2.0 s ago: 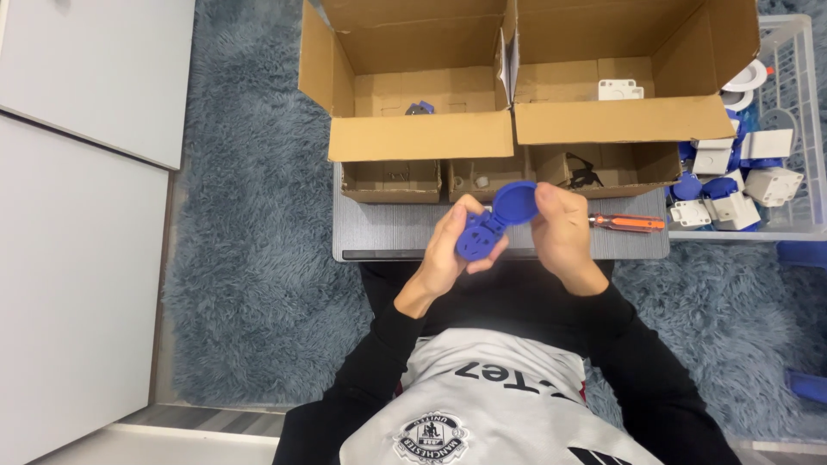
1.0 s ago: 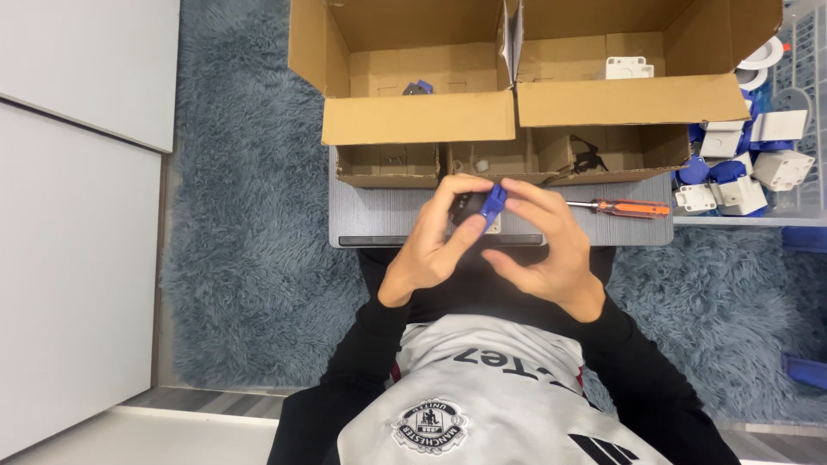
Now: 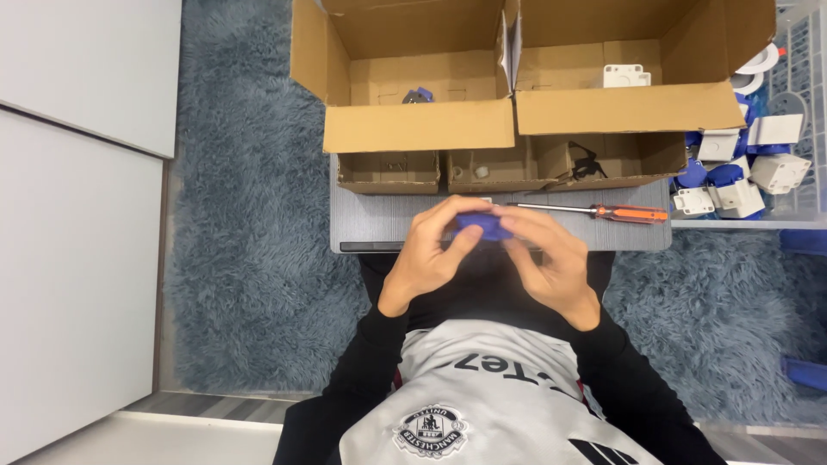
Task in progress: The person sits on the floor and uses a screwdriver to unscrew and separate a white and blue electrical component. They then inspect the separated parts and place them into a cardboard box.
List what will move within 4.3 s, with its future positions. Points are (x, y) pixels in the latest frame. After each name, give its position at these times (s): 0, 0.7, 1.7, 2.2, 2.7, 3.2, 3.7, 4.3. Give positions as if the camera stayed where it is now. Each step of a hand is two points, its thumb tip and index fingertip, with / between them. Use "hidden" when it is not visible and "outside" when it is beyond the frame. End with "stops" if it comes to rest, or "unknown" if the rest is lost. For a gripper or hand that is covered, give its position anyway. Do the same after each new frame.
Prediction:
blue socket with hinged lid: (478, 227) (497, 225) (493, 206) (483, 180) (495, 179) (486, 180) (482, 161) (472, 167)
left hand: (480, 227)/(491, 201) (489, 251)/(481, 188) (489, 229)/(485, 179) (480, 201)/(480, 157) (497, 203)/(489, 142) (487, 204)/(480, 142) (484, 184)/(482, 134) (482, 184)/(480, 139)
right hand: (505, 238)/(501, 218) (516, 242)/(522, 209) (503, 229)/(508, 191) (503, 213)/(509, 162) (509, 200)/(510, 166) (506, 201)/(508, 162) (503, 200)/(503, 145) (493, 193)/(490, 169)

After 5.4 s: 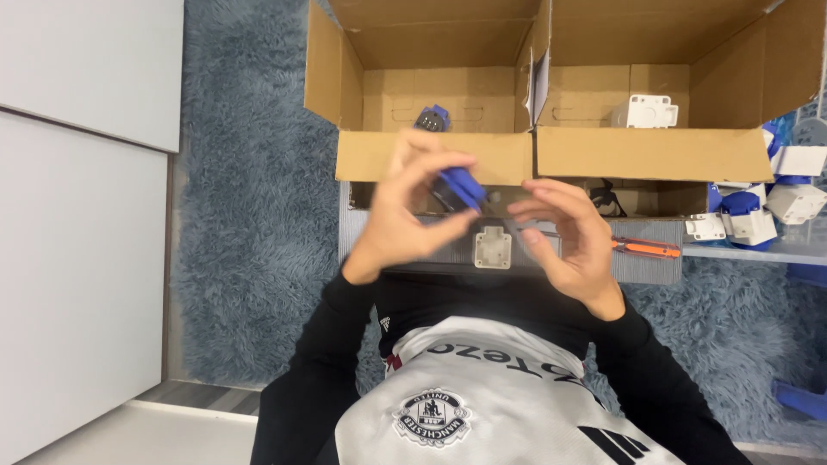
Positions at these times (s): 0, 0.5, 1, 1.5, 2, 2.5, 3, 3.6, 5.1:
blue socket with hinged lid: (457, 190) (399, 95) (410, 101) (403, 118) stops
white plastic socket housing: (492, 248) (492, 248) (492, 248) (499, 248) (506, 246) (511, 224) (514, 231) (505, 244) (512, 255)
left hand: (475, 214)/(461, 158) (431, 96)/(425, 77) (427, 113)/(415, 81) (447, 176)/(447, 148) (506, 276)/(506, 204) (516, 262)/(498, 190) (525, 278)/(496, 192) (521, 278)/(503, 204) (487, 288)/(485, 221)
right hand: (525, 229)/(533, 190) (531, 243)/(525, 236) (488, 273)/(490, 247) (497, 275)/(501, 225) (496, 284)/(523, 230) (555, 254)/(524, 190) (544, 249)/(524, 206) (534, 275)/(519, 220) (508, 282)/(514, 237)

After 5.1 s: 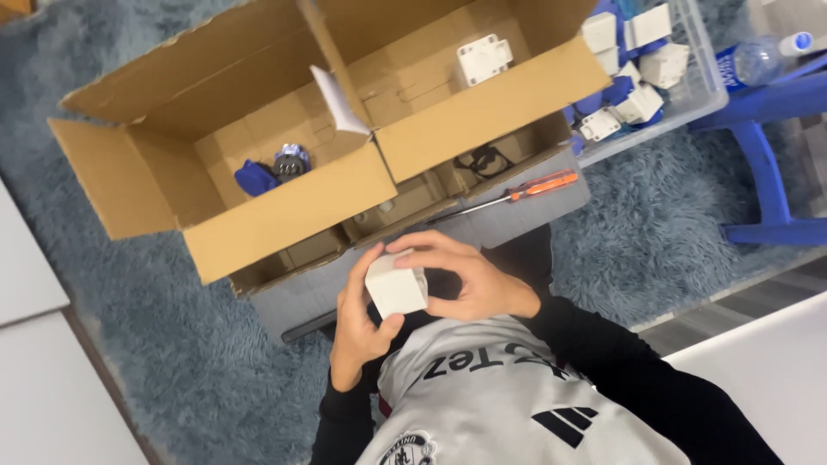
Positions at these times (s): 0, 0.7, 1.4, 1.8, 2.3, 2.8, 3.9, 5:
white plastic socket housing: (397, 284) (427, 274) (420, 278) (403, 298) (390, 296) (385, 289) (365, 290) (367, 292)
left hand: (400, 317)/(375, 245) (426, 309)/(393, 231) (416, 302)/(409, 293) (413, 329)/(381, 294) (397, 322)/(358, 285) (393, 313)/(356, 276) (381, 322)/(332, 281) (383, 325)/(334, 285)
right hand: (414, 304)/(394, 261) (450, 304)/(438, 245) (432, 308)/(417, 253) (422, 326)/(420, 272) (413, 321)/(397, 253) (413, 299)/(410, 264) (400, 292)/(398, 289) (391, 297)/(397, 291)

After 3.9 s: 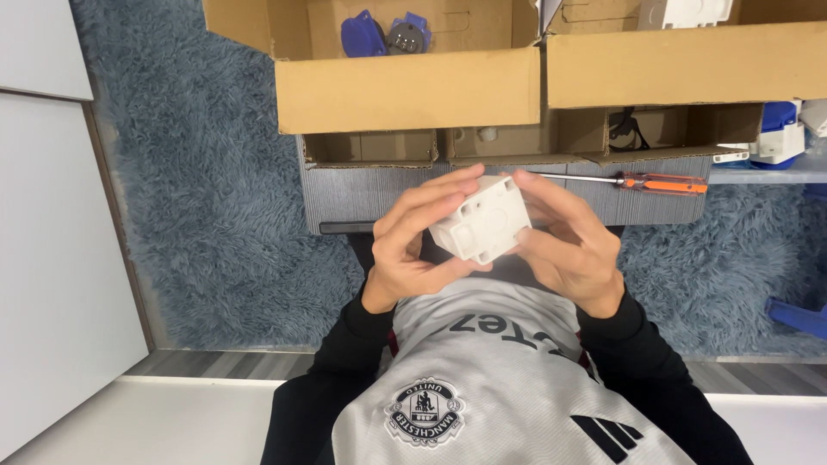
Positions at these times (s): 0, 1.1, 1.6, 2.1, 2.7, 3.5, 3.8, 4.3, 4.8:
white plastic socket housing: (482, 221) (485, 224) (484, 224) (484, 221) (488, 221) (497, 219) stops
left hand: (492, 263)/(465, 196) (494, 267)/(470, 202) (494, 266)/(469, 203) (493, 263)/(469, 205) (495, 265)/(472, 207) (507, 256)/(491, 212) (499, 244)/(489, 218) (501, 255)/(496, 222) (501, 255)/(495, 222)
right hand: (507, 238)/(513, 235) (498, 240)/(510, 237) (500, 238)/(509, 239) (512, 237)/(520, 239) (511, 236)/(516, 236) (494, 264)/(510, 216) (477, 282)/(511, 216) (487, 255)/(515, 224) (486, 251)/(515, 228)

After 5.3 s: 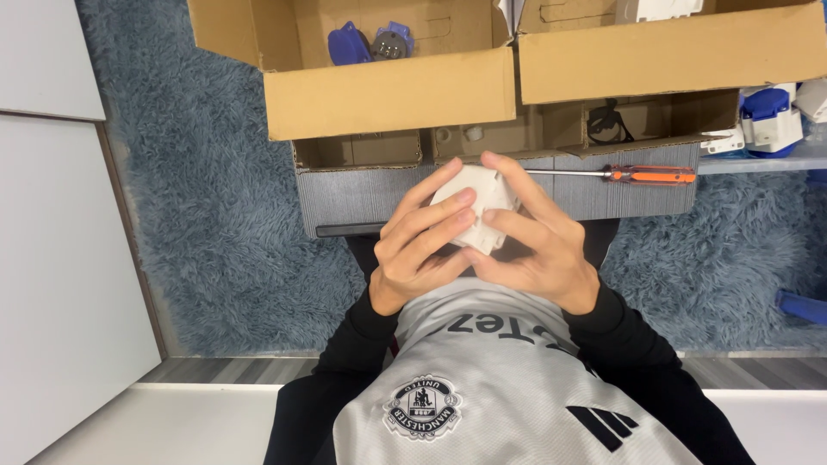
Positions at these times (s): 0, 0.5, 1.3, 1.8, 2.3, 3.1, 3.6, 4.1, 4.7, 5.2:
white plastic socket housing: (476, 209) (473, 207) (470, 212) (467, 213) (474, 221) stops
left hand: (480, 243)/(469, 213) (477, 242)/(467, 210) (477, 256)/(450, 190) (467, 254)/(442, 181) (472, 260)/(453, 188) (471, 260)/(454, 189) (472, 260)/(455, 190) (473, 261)/(454, 189) (470, 257)/(451, 189) (482, 258)/(462, 190)
right hand: (465, 243)/(493, 218) (462, 241)/(490, 211) (469, 247)/(471, 211) (478, 240)/(483, 231) (477, 245)/(477, 245) (477, 252)/(481, 249) (476, 250)/(481, 250) (477, 246)/(481, 248) (474, 244)/(476, 244) (484, 250)/(491, 241)

